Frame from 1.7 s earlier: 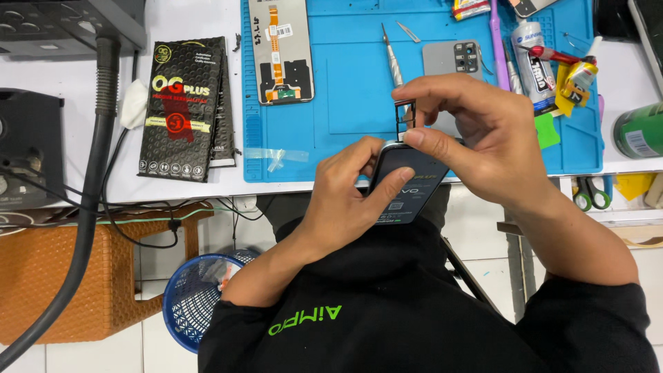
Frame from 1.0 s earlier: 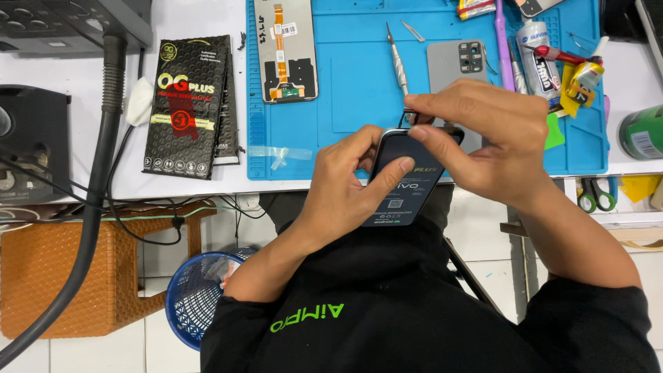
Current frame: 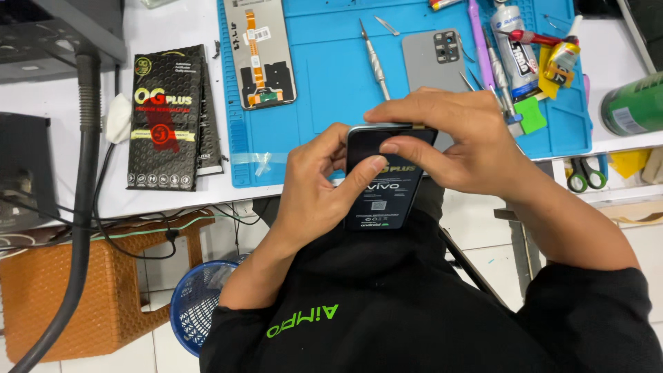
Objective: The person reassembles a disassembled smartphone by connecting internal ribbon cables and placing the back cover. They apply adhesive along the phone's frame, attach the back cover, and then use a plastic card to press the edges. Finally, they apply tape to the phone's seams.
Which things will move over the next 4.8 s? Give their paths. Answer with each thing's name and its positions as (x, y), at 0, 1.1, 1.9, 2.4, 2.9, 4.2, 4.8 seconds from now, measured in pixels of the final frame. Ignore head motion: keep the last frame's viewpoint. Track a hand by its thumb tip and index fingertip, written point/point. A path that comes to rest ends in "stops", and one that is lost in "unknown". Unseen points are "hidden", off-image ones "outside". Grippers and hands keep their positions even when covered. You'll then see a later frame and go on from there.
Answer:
smartphone with open back: (385, 179) (380, 94) (350, 112) (346, 113) (343, 116) (377, 132) (384, 132)
white and blue glue tube: (515, 50) (515, 50) (515, 50) (524, 38) (547, 44) (388, 170) (391, 162)
left hand: (383, 165)/(374, 156) (351, 122)/(343, 71) (341, 135)/(337, 107) (338, 136)/(333, 108) (333, 137)/(330, 108) (390, 153)/(389, 147) (392, 159)/(396, 147)
right hand: (384, 153)/(374, 121) (383, 168)/(400, 96) (504, 64)/(539, 54) (525, 66)/(559, 56) (556, 22)/(537, 32) (364, 113)/(380, 124) (498, 11)/(480, 49)

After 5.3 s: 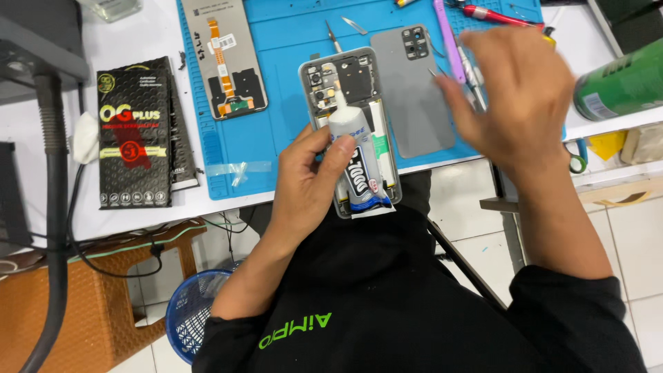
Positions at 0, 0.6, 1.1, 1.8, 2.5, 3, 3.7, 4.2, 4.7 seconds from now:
smartphone with open back: (350, 130) (336, 128) (319, 101) (319, 97) stops
white and blue glue tube: (358, 161) (464, 176) (480, 128) (402, 149) (412, 137) (396, 148) (399, 150) stops
left hand: (349, 146)/(363, 127) (327, 134)/(348, 118) (306, 107)/(305, 104) (267, 88)/(338, 58) (265, 87)/(325, 53) (271, 87)/(326, 50) stops
right hand: (440, 84)/(465, 63) (449, 170)/(464, 172) (562, 72)/(552, 118) (502, 92)/(457, 134) (498, 75)/(461, 106) (486, 102)/(432, 130) (495, 107)/(435, 142) (491, 109)/(436, 145) (492, 110)/(444, 148)

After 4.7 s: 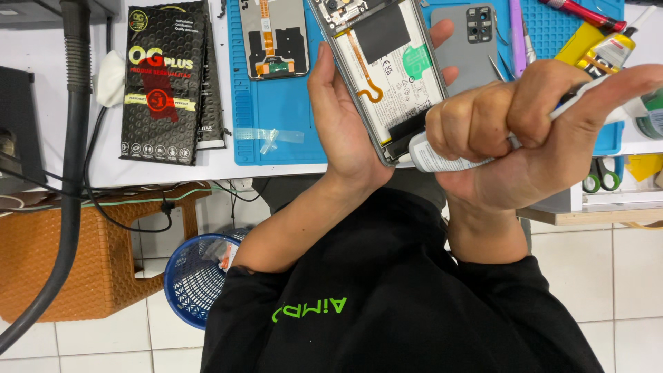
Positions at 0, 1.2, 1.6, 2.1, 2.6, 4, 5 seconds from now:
smartphone with open back: (382, 66) (379, 69) (379, 70) (379, 69) (380, 72) (395, 79) (416, 95)
white and blue glue tube: (489, 140) (519, 133) (524, 129) (540, 125) (549, 122) (543, 102) (551, 95)
left hand: (329, 49)/(402, 14) (322, 53)/(401, 16) (323, 54)/(404, 14) (322, 55)/(401, 9) (323, 55)/(398, 4) (345, 55)/(427, 19) (372, 77)/(449, 53)
right hand: (645, 102)/(533, 142) outside/(567, 126) outside/(577, 120) outside/(597, 117) outside/(617, 112) outside/(612, 75) outside/(626, 68)

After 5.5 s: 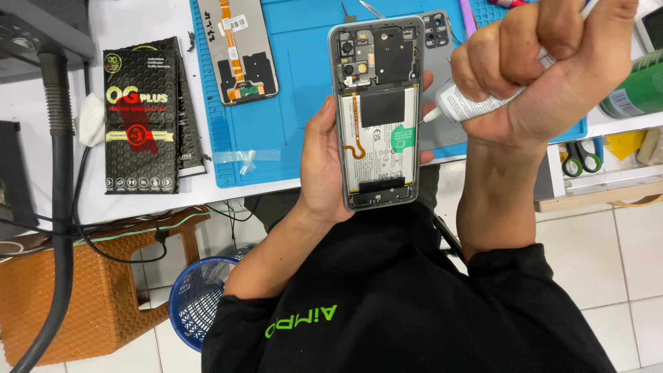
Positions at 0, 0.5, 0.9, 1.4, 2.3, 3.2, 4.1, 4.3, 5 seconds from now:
smartphone with open back: (378, 112) (383, 124) (385, 135) (387, 142) (386, 148) (368, 99) (379, 99) (384, 98) (390, 104)
white and blue glue tube: (497, 88) (505, 80) (511, 70) (517, 62) (523, 47) (391, 150) (407, 146) (433, 137) (417, 130)
left hand: (337, 100)/(401, 70) (343, 109)/(408, 86) (346, 120)/(409, 98) (350, 127)/(413, 105) (352, 136)/(411, 115) (324, 78)/(374, 71) (335, 83)/(367, 94) (340, 86)/(375, 85) (356, 95)/(388, 95)
right hand: outside/(560, 55) outside/(570, 47) outside/(577, 46) outside/(587, 44) outside/(585, 37) (449, 83)/(430, 126) (464, 80)/(439, 131) (534, 51)/(454, 126) (494, 51)/(455, 107)

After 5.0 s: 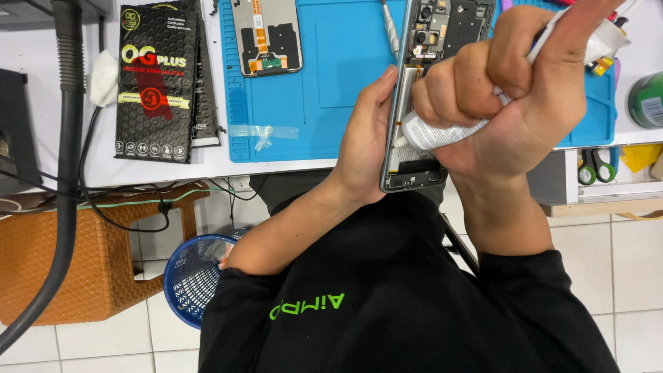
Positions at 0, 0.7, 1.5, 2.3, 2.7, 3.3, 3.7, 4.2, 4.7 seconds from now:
smartphone with open back: (430, 88) (432, 97) (435, 109) (435, 116) (433, 121) (434, 123) (434, 127) (436, 129) (439, 132)
white and blue glue tube: (477, 112) (484, 94) (495, 81) (506, 69) (514, 60) (520, 50) (525, 40) (533, 27) (537, 26)
left hand: (394, 75)/(430, 78) (399, 83)/(434, 92) (405, 92)/(449, 93) (408, 96)/(459, 107) (408, 103)/(458, 114) (411, 105)/(470, 115) (412, 106)/(469, 112) (413, 109)/(470, 111) (415, 112)/(475, 115)
right hand: (603, 23)/(516, 92) outside/(532, 67) outside/(551, 58) outside/(571, 46) outside/(575, 45) outside/(579, 41) outside/(585, 31) outside/(580, 25) outside/(586, 25)

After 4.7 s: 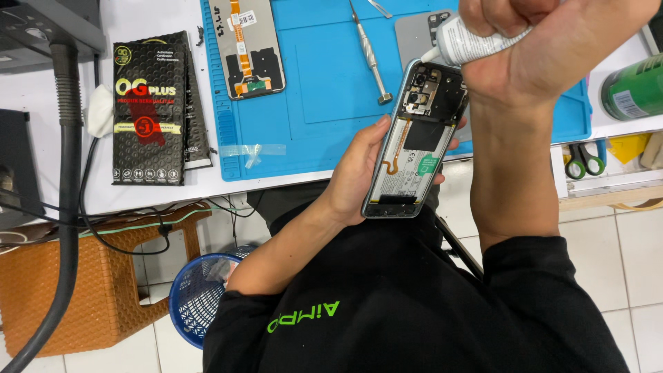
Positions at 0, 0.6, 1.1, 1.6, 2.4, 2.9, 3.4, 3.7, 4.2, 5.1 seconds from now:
smartphone with open back: (416, 138) (418, 138) (415, 135) (412, 135) (409, 134) (408, 133) (391, 136) (366, 128) (364, 130) (388, 149)
white and blue glue tube: (495, 33) (508, 37) (521, 39) (528, 43) (539, 45) (545, 48) (615, 8) (457, 92) (432, 128) (439, 145)
left hand: (392, 120)/(450, 119) (390, 120)/(448, 121) (385, 118)/(440, 110) (381, 119)/(436, 108) (378, 118)/(433, 105) (376, 117)/(430, 103) (352, 117)/(419, 99) (314, 119)/(385, 111) (312, 120)/(388, 105) (342, 152)/(415, 107)
right hand: outside/(540, 30) outside/(567, 29) outside/(586, 31) outside/(591, 39) outside/(610, 42) outside/(603, 48) outside (511, 152)/(470, 109) (548, 53)/(544, 45) (531, 45)/(508, 22)

